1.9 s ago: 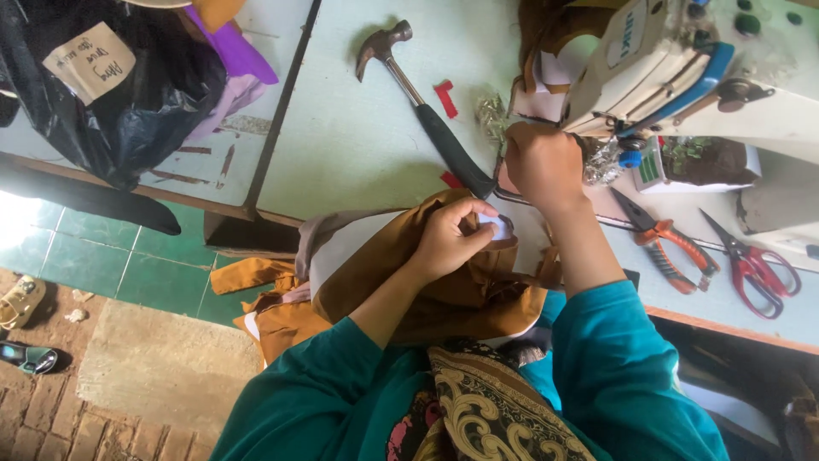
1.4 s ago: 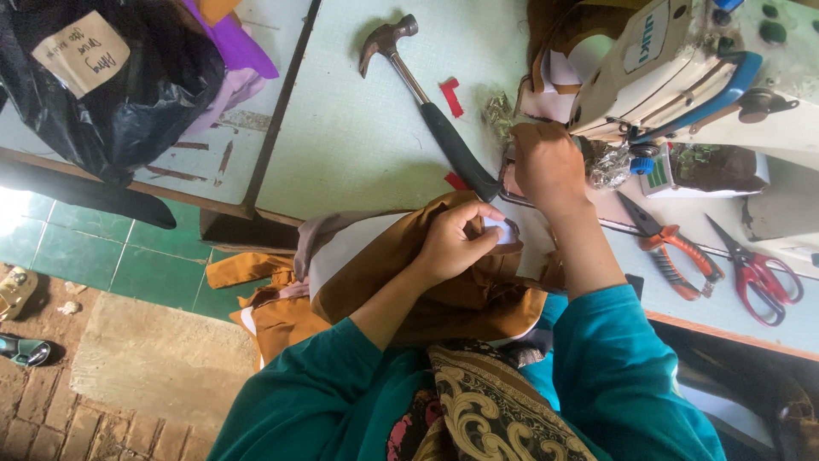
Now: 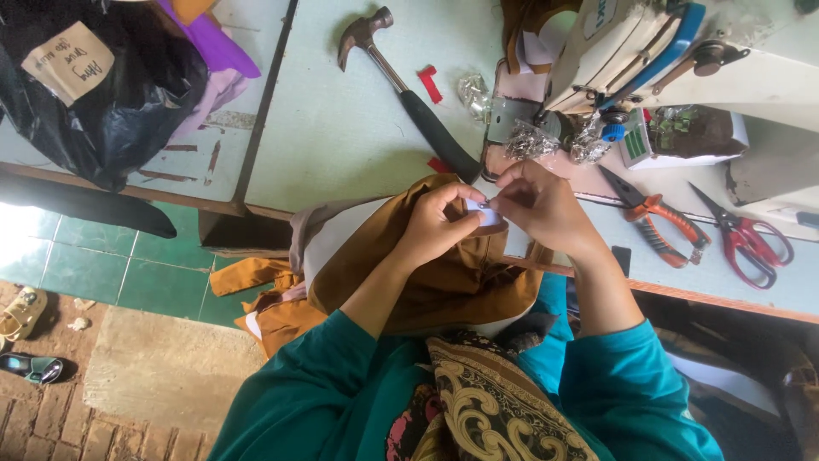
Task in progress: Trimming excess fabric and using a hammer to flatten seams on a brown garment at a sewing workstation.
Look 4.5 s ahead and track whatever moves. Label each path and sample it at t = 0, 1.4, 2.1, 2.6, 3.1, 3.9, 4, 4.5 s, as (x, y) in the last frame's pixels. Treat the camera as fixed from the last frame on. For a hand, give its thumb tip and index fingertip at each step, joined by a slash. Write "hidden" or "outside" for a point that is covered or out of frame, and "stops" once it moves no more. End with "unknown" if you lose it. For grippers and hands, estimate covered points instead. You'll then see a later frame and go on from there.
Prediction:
orange-handled pliers: (653, 215) (653, 215) (647, 236) (532, 280) (533, 274) (544, 266) (546, 267) (546, 275)
left hand: (478, 220)/(483, 202) (501, 224)/(508, 214) (504, 214)/(504, 210) (507, 215)/(510, 204) (508, 213)/(511, 203) (511, 216)/(517, 205) (511, 219)/(519, 206) (508, 224)/(518, 209)
right hand: (498, 206)/(499, 186) (528, 229)/(518, 220) (651, 253)/(638, 248) (546, 301)/(522, 312) (548, 286)/(535, 306) (538, 292)/(537, 305) (539, 293)/(537, 304) (546, 308)/(534, 317)

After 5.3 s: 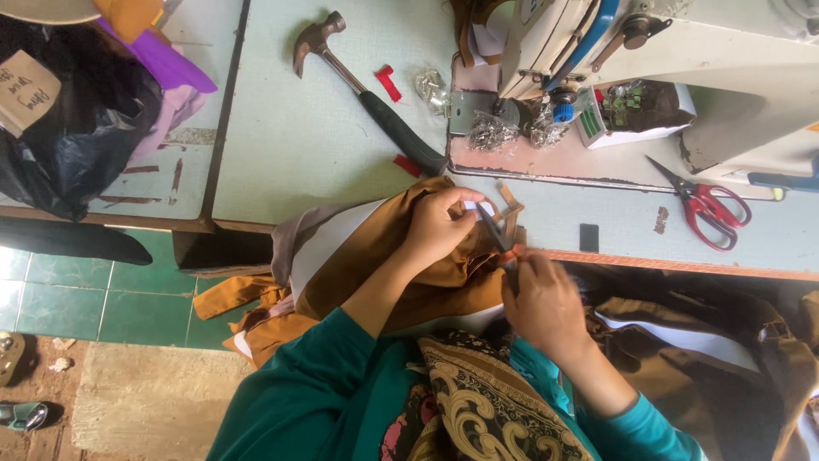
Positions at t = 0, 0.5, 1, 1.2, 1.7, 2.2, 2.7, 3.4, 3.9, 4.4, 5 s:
claw hammer with black grip: (369, 100) (369, 100) (369, 100) (369, 100) (369, 100) (369, 100) (369, 100) (403, 114) (525, 255) (514, 253) (512, 253)
orange-handled pliers: (507, 255) (509, 255) (609, 200) stops
left hand: (469, 218)/(482, 201) (467, 214)/(479, 200) (451, 209)/(454, 215) (441, 210)/(446, 213) (448, 199)/(451, 188) (440, 222)/(449, 216) (446, 207)/(441, 211) (445, 213)/(438, 196) (449, 215)/(441, 187) (449, 216)/(442, 186) (452, 223)/(439, 186)
right hand: (506, 280)/(515, 277) (508, 286)/(509, 292) (599, 219)/(625, 217) (591, 219)/(621, 210) (458, 214)/(471, 208) (472, 206)/(463, 206) (476, 210)/(460, 204) (414, 144)/(414, 121) (546, 298)/(541, 256) (524, 291)/(514, 246) (529, 293)/(519, 247)

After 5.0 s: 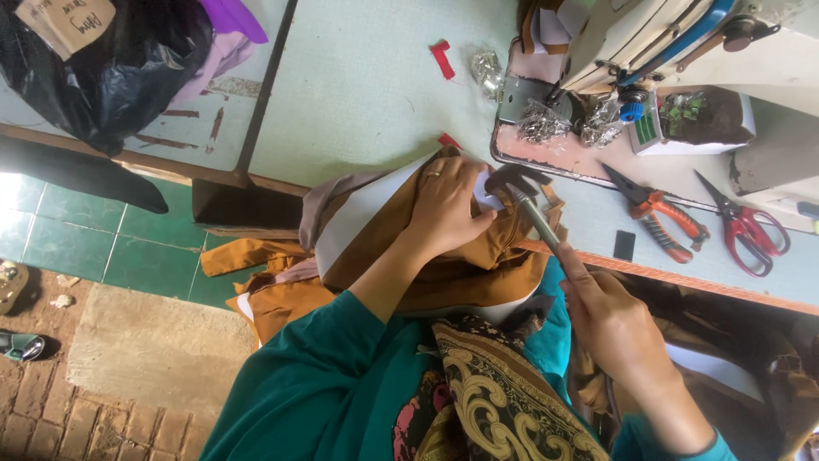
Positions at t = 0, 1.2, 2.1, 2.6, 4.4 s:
brown garment with white lining: (422, 246) (415, 237) (428, 243) (433, 247) (520, 271)
claw hammer with black grip: (558, 250) (413, 84) (422, 85) stops
left hand: (493, 212)/(486, 173) (478, 235)/(492, 191) (510, 231)/(507, 233) (499, 193)/(521, 166) (576, 226)/(588, 180)
right hand: (566, 293)/(565, 244) (426, 111)/(412, 82) (522, 201)/(522, 198) (510, 202)/(502, 205) (806, 284)/outside

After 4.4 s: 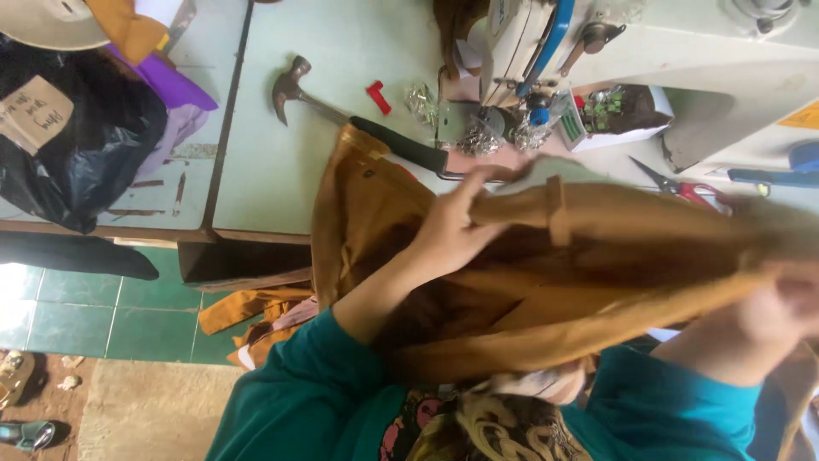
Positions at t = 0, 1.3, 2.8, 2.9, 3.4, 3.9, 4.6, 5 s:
brown garment with white lining: (486, 275) (443, 269) (449, 270) (447, 270) (445, 272) (447, 272) stops
red-handled scissors: (685, 191) (685, 191) (571, 246) (563, 244) (555, 247) (562, 249) (646, 222) (680, 200)
small brown fabric strip: hidden hidden (509, 196) (511, 198) (521, 208) (525, 205) (479, 177) (454, 162)
left hand: (512, 224)/(509, 181) (446, 196)/(459, 190) (492, 219)/(502, 213) (495, 220)/(507, 214) (503, 228)/(506, 230) (507, 230)/(511, 226) (490, 218)/(499, 217) (474, 200)/(450, 222)
right hand: (760, 243)/(772, 233) (494, 262)/(485, 250) (564, 282)/(573, 236) (552, 279)/(562, 232) (539, 279)/(555, 239) (546, 278)/(566, 247) (636, 232)/(664, 208) (696, 220)/(711, 190)

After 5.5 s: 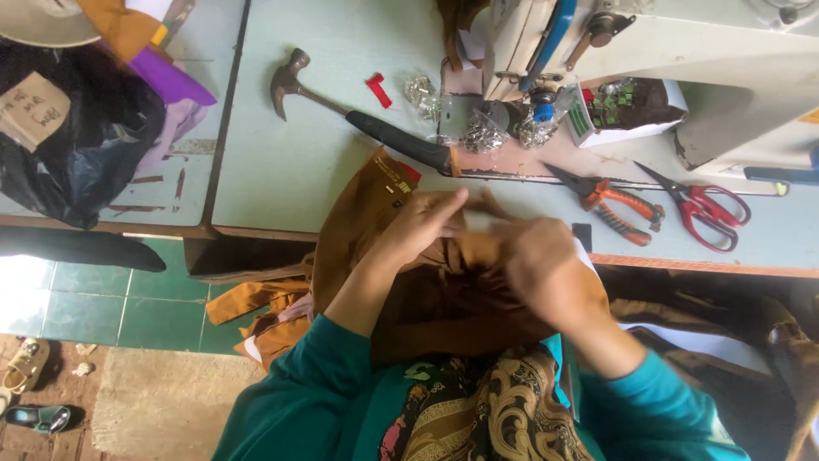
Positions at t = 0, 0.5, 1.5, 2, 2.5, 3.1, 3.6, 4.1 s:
left hand: (461, 193)/(471, 219) (483, 235)/(485, 233) (443, 239)/(433, 206) (467, 239)/(467, 217) (466, 215)/(465, 205) (477, 209)/(476, 209) (475, 209)/(473, 209) (477, 209)/(476, 202)
right hand: (525, 236)/(520, 233) (511, 210)/(508, 226) (467, 232)/(482, 232) (466, 231)/(476, 231) (473, 227)/(480, 223) (650, 100)/(633, 94) (609, 99)/(600, 112) (553, 109)/(561, 103)

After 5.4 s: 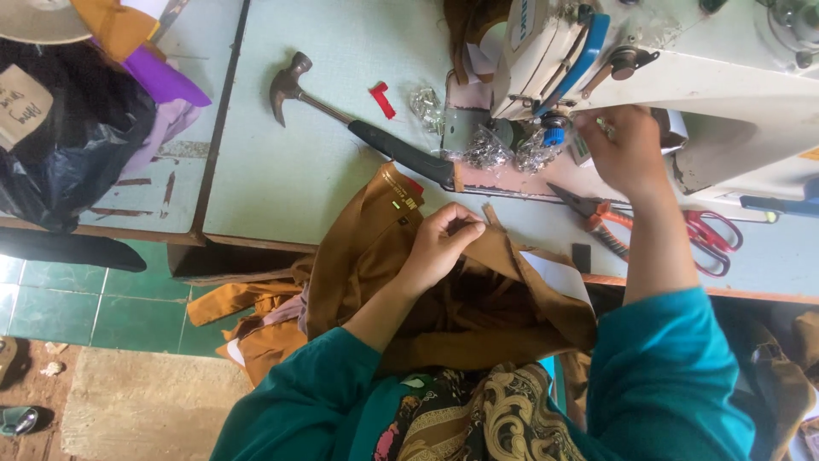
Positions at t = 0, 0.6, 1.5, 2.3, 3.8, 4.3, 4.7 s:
right hand: (575, 121)/(579, 115) (491, 237)/(490, 231) (494, 237)/(490, 230) (489, 239)/(480, 239) (492, 250)/(492, 242) (490, 256)/(493, 249) (490, 261)/(491, 255)

